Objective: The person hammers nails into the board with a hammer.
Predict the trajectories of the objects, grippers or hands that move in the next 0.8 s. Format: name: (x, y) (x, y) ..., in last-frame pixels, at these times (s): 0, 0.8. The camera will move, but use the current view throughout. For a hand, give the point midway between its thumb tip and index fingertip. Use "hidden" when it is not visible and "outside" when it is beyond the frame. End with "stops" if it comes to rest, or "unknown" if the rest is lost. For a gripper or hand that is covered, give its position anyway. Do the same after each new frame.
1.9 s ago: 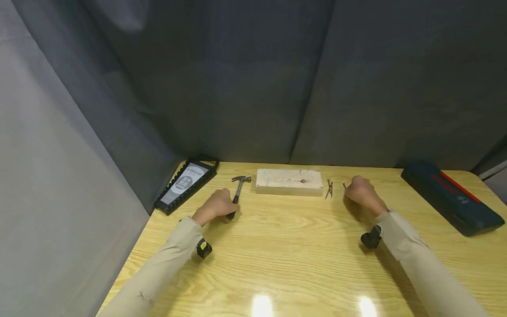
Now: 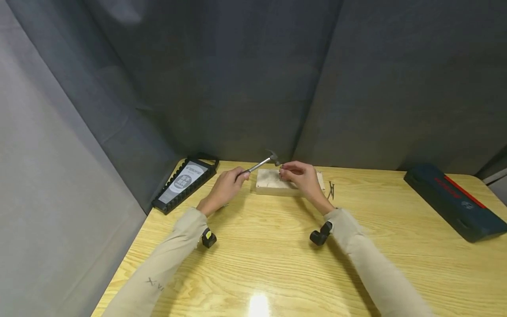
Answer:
claw hammer with black grip: (250, 171) (247, 156)
left hand: (256, 176) (253, 164)

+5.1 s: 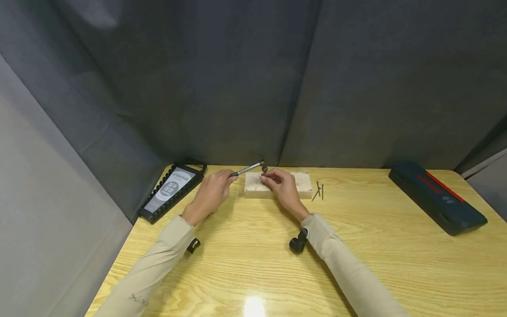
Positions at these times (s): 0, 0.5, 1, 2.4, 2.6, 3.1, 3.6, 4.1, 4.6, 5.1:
claw hammer with black grip: (239, 173) (239, 174) (237, 172) (235, 175) (235, 172) (233, 173) (234, 172) (246, 162) (246, 172) (243, 166)
dark metal nail: (315, 195) (315, 195) (315, 195) (324, 191) (324, 189) (278, 176) (271, 177) stops
left hand: (242, 178) (242, 178) (241, 177) (239, 182) (238, 179) (237, 179) (238, 178) (250, 169) (249, 173) (247, 174)
right hand: (269, 177) (269, 176) (274, 172) (329, 193) (329, 183) (286, 170) (277, 173) stops

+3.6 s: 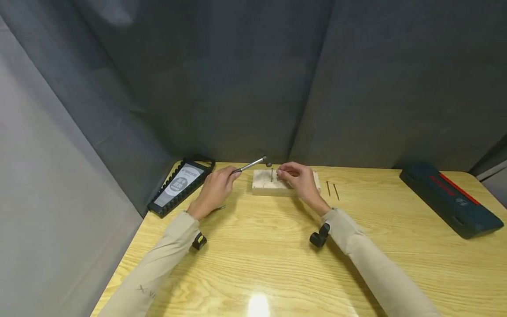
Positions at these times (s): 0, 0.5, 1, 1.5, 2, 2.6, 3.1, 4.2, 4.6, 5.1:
claw hammer with black grip: (242, 169) (254, 159) (255, 169) (252, 163) (251, 158) (250, 162) (247, 150) (253, 170) (249, 170) (254, 172)
left hand: (247, 175) (258, 166) (258, 170) (255, 172) (254, 165) (252, 170) (254, 163) (254, 173) (253, 177) (257, 173)

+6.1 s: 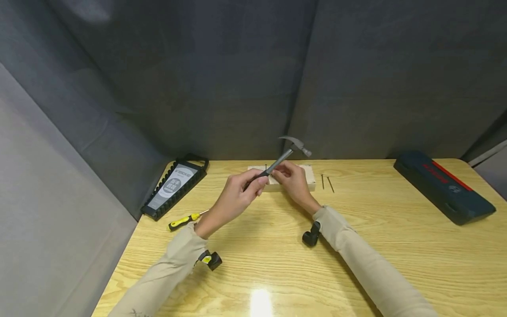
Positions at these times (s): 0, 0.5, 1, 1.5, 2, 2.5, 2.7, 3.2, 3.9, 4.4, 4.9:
claw hammer with black grip: (269, 170) (267, 170) (248, 161) (243, 164) (242, 154) (243, 166) (242, 168) stops
dark metal nail: (322, 181) (322, 181) (322, 181) (322, 181) (322, 181) (322, 181) (322, 181) (322, 181) (320, 177) (288, 168) (279, 170)
left hand: (274, 182) (270, 180) (252, 166) (248, 172) (248, 164) (247, 174) stops
right hand: (279, 169) (278, 169) (278, 170) (278, 170) (278, 169) (280, 168) (295, 164) (331, 170) (325, 174) (296, 159) (286, 166)

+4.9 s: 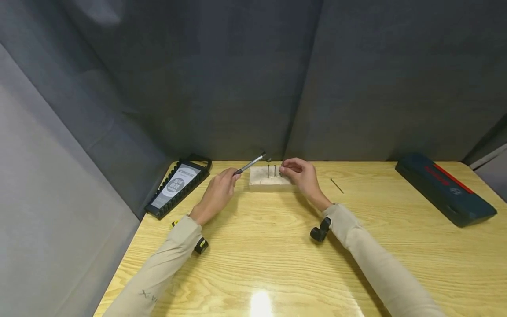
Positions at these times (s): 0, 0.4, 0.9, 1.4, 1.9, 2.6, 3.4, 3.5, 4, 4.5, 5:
claw hammer with black grip: (242, 169) (254, 161) (253, 165) (251, 155) (254, 168) (254, 162) (258, 169) (256, 166) (255, 159) (253, 163) (249, 150)
left hand: (247, 176) (256, 168) (256, 172) (255, 166) (257, 176) (257, 172) (258, 172) (259, 172) (259, 165) (257, 174) (256, 163)

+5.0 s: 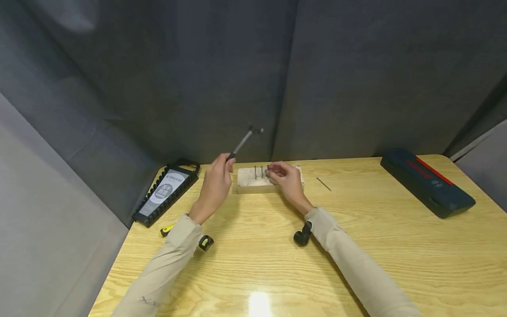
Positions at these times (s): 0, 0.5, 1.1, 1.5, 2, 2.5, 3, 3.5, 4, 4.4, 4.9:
claw hammer with black grip: (235, 152) (240, 167) (242, 169) (235, 167) (233, 170) (233, 170) (233, 170) (232, 172) (233, 172) (243, 161) (247, 167)
dark metal nail: (324, 183) (324, 183) (324, 183) (324, 183) (324, 183) (324, 183) (320, 184) (285, 169) (276, 170) stops
left hand: (244, 165) (245, 176) (245, 174) (241, 174) (238, 177) (238, 178) (238, 179) (238, 180) (239, 180) (246, 166) (250, 176)
right hand: (274, 169) (274, 169) (274, 169) (283, 165) (321, 165) (326, 177) (328, 184) (293, 160) (282, 167) stops

